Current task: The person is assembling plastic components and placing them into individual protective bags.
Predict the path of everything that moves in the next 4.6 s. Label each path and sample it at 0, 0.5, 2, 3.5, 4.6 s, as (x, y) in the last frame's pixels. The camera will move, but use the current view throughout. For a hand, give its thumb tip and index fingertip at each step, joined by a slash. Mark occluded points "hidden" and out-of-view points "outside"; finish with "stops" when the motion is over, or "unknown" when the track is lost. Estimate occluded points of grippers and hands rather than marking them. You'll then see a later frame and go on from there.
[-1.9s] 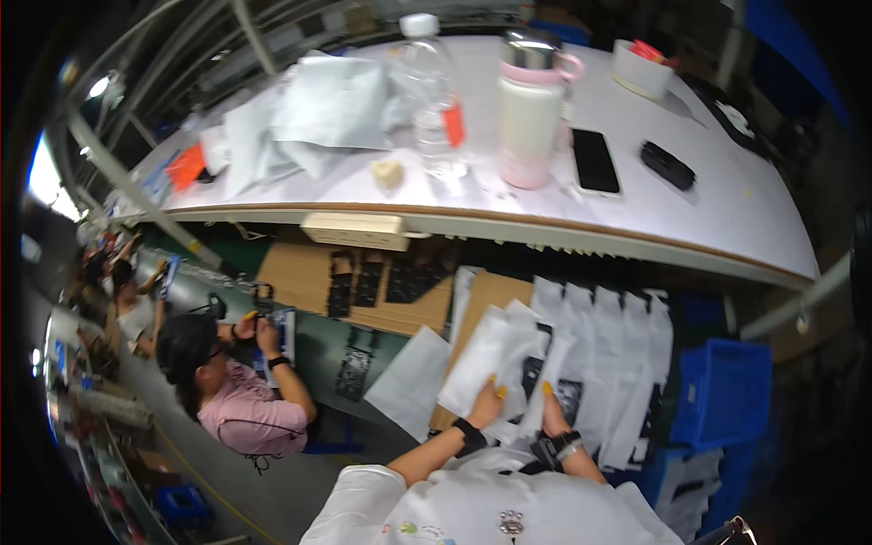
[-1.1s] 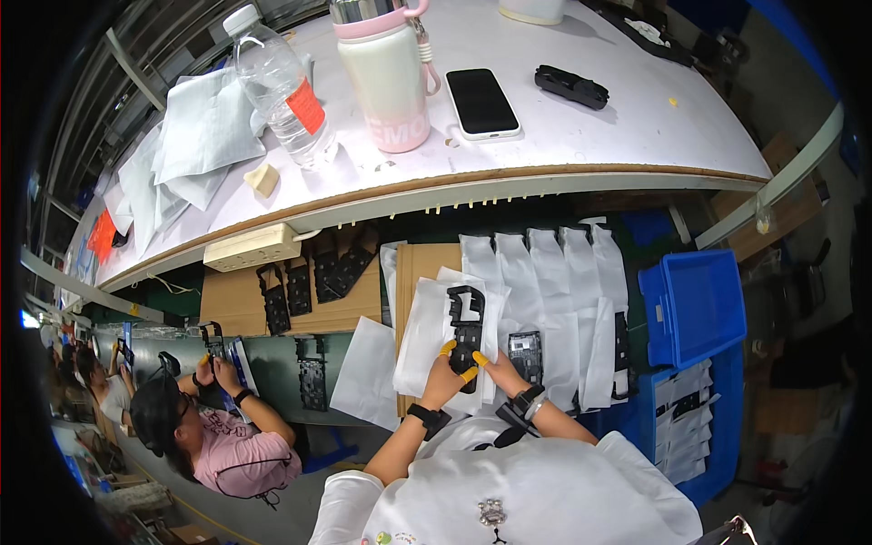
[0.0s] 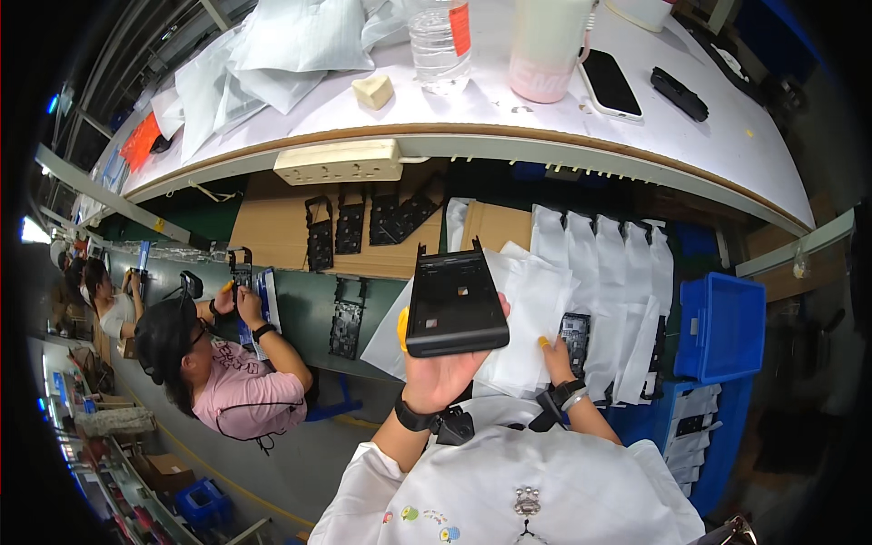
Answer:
stack of white protective bags: (525, 320) (525, 315) (575, 330) (515, 316) (519, 316)
black plastic housing: (456, 302) (456, 301) (347, 322) stops
left hand: (420, 310)/(478, 287) (428, 309)/(447, 291) (501, 353)/(481, 327) (450, 314)/(460, 307) (504, 310)/(487, 287)
right hand: (542, 340)/(544, 335) (544, 344)/(545, 337) (604, 360)/(607, 349) (570, 342)/(573, 330) (548, 333)/(548, 331)

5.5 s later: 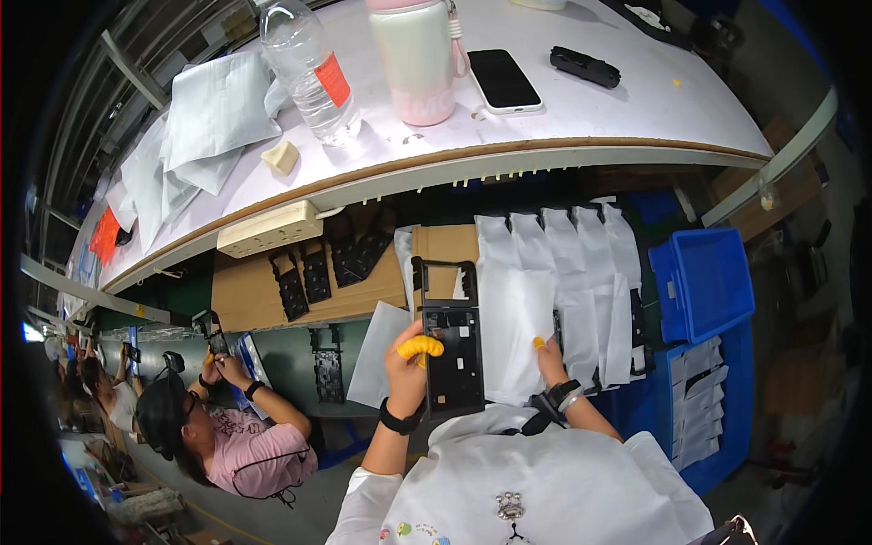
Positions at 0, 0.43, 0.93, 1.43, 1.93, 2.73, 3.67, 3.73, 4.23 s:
stack of white protective bags: (512, 334) (518, 332) (531, 334) (523, 343) (504, 332) (518, 342) (515, 319) (522, 319) (621, 308)
black plastic housing: (451, 347) (449, 366) (455, 340) (455, 320) (338, 336) (328, 367) stops
left hand: (438, 342)/(433, 328) (396, 377)/(411, 343) (441, 329)/(420, 310) (438, 323)/(420, 297) (317, 346)/(309, 329) (328, 310)/(313, 294) (462, 331)/(450, 317) (466, 335)/(454, 321) (501, 348)/(476, 325)
right hand: (537, 342)/(536, 336) (540, 345)/(539, 337) (541, 344)/(540, 337) (537, 343)/(536, 335) (548, 345)/(546, 336) (553, 357)/(554, 347) (541, 337)/(544, 327) (551, 336)/(555, 326) (633, 339)/(634, 333)

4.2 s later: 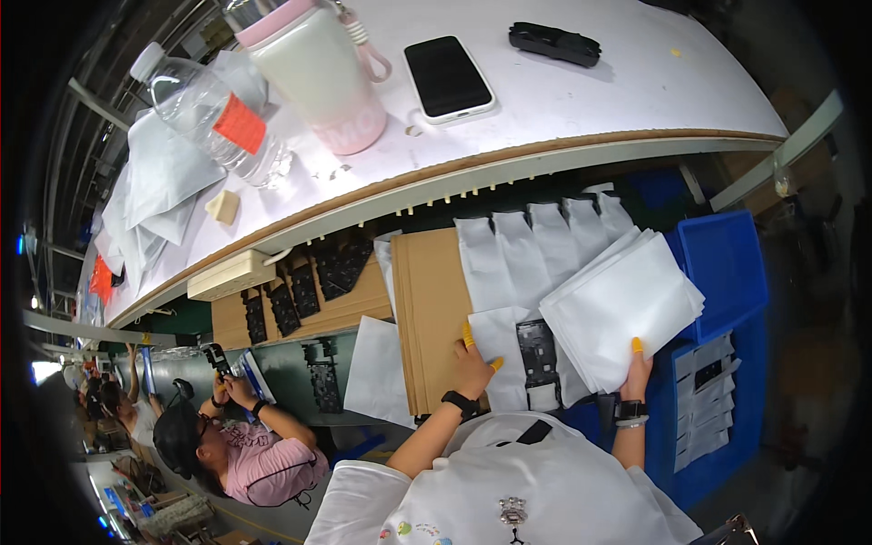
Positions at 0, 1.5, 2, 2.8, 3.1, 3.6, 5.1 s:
stack of white protective bags: (623, 308) (522, 333) (546, 342) (531, 339) (536, 329) (540, 336) (540, 345)
black plastic housing: (537, 357) (537, 357) (423, 351) (407, 365) (409, 386) (411, 398) (320, 383)
left hand: (494, 355)/(467, 333) (514, 351)/(520, 331) (418, 364)/(430, 352) (399, 432)/(429, 380) (370, 449)/(449, 417) (334, 416)/(424, 393) (288, 378)/(296, 372)
right hand: (635, 343)/(637, 334) (563, 360)/(563, 345) (581, 367)/(583, 352) (566, 360)/(568, 346) (559, 350)/(564, 338) (561, 364)/(569, 351) (567, 368)/(574, 350)

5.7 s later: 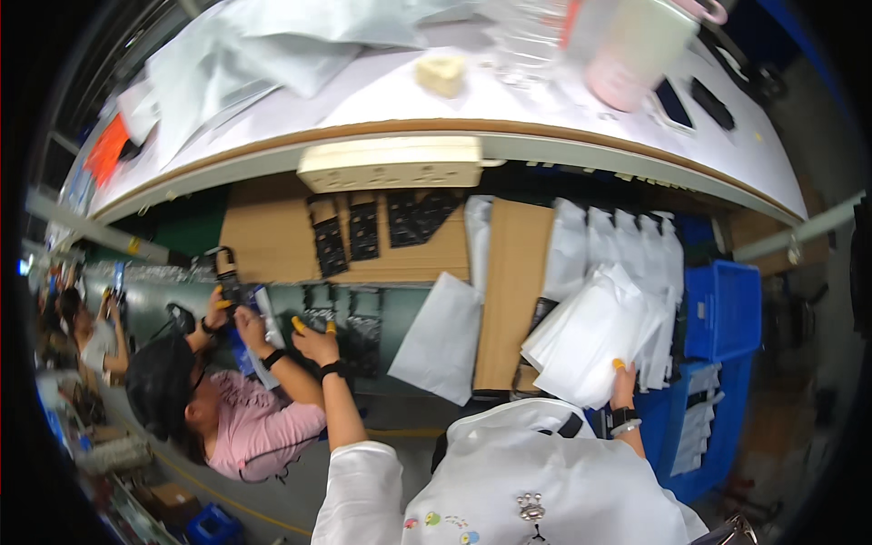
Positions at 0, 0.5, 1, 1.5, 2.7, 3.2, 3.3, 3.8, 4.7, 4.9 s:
stack of white protective bags: (589, 338) (617, 341) (613, 339) (604, 323) (599, 323) (598, 332) (606, 334) (589, 320) (603, 321) (595, 316)
black plastic housing: (317, 319) (349, 329) (349, 329) hidden hidden hidden hidden hidden hidden hidden
black plastic housing: (537, 327) (536, 340) (576, 286) (643, 311) (419, 303) (358, 319) (359, 333) stops
white protective bag: (439, 338) (439, 338) (439, 338) (439, 338) (439, 338) (439, 338) (439, 338) (507, 289) hidden hidden
white protective bag: (565, 248) (565, 248) (565, 248) (565, 248) (565, 248) (565, 248) (565, 248) (565, 248) (564, 240) (546, 238)
left hand: (332, 324)/(301, 321) (535, 337)/(552, 333) (545, 333)/(548, 298) (606, 348)/(652, 355) (445, 344)/(416, 327) (373, 338)/(338, 336) (387, 326)/(355, 319) (547, 339)/(536, 322) (571, 301)/(564, 277) (548, 277)/(539, 268)
right hand: (620, 365)/(627, 358) (632, 373)/(637, 363) (631, 369)/(634, 357) (618, 351)/(619, 338) (623, 348)/(626, 337) (628, 358)/(631, 346) (633, 362)/(635, 351) (619, 349)/(623, 338) (623, 347)/(615, 340) (627, 345)/(622, 334)

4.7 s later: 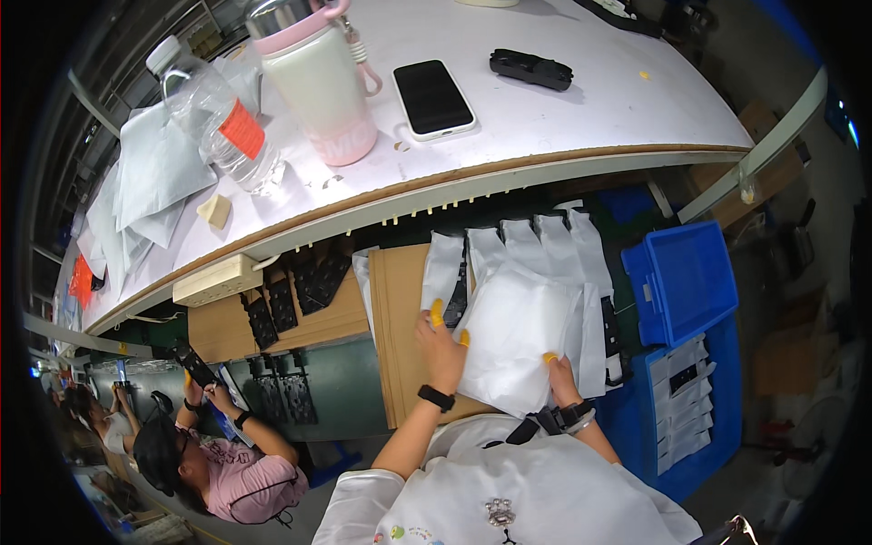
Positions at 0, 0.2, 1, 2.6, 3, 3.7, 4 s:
stack of white protective bags: (518, 338) (508, 335) (501, 337) (526, 340) (515, 338) (542, 332) (557, 356)
black plastic housing: (458, 293) (442, 290) (442, 290) (514, 328) (353, 349) (317, 393) (317, 393)
white protective bag: (443, 272) (424, 275) hidden hidden hidden hidden hidden
left hand: (457, 333)/(440, 313) (423, 317)/(412, 311) (528, 362)/(524, 348) (457, 333)/(523, 300) (385, 378)/(362, 360) (404, 344)/(391, 328) (502, 304)/(488, 295)
right hand: (546, 360)/(538, 353) (552, 356)/(547, 345) (534, 357)/(527, 347) (539, 357)/(534, 345) (548, 352)/(543, 348) (577, 357)/(573, 348) (589, 385)/(589, 375)

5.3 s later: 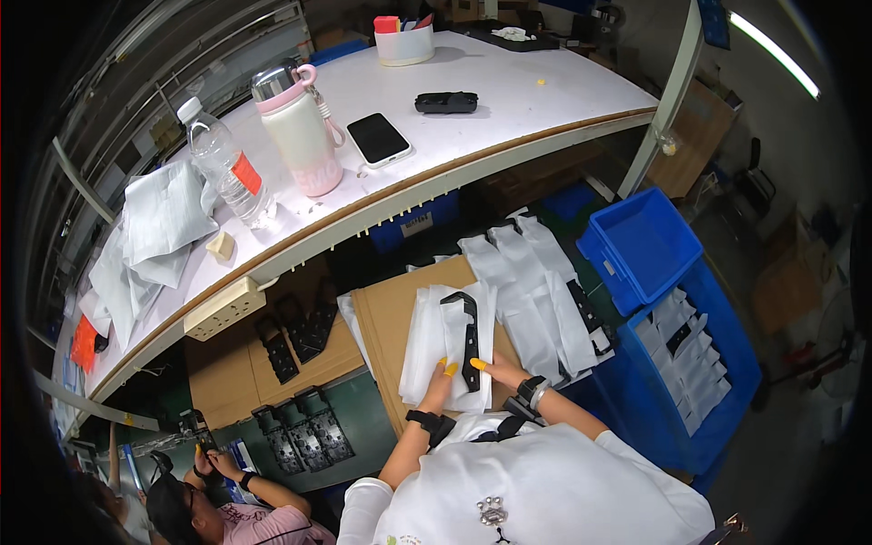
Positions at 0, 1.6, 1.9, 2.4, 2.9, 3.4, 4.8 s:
stack of white protective bags: (439, 347) (436, 353) (439, 349) (483, 339) (472, 341) (459, 350) (443, 374)
black plastic housing: (467, 341) (448, 342) (445, 342) (392, 364) (394, 338) (354, 401) hidden
left hand: (455, 364)/(454, 357) (465, 383)/(454, 355) (454, 383)/(450, 354) (367, 414)/(421, 365) (366, 357)/(401, 329) (383, 427)/(354, 408) (480, 299)/(454, 283)
right hand: (476, 357)/(473, 352) (477, 353)/(473, 358) (479, 363)/(474, 355) (497, 360)/(492, 350) (497, 362)/(492, 348) (498, 362)/(494, 347) (480, 377)/(484, 376)

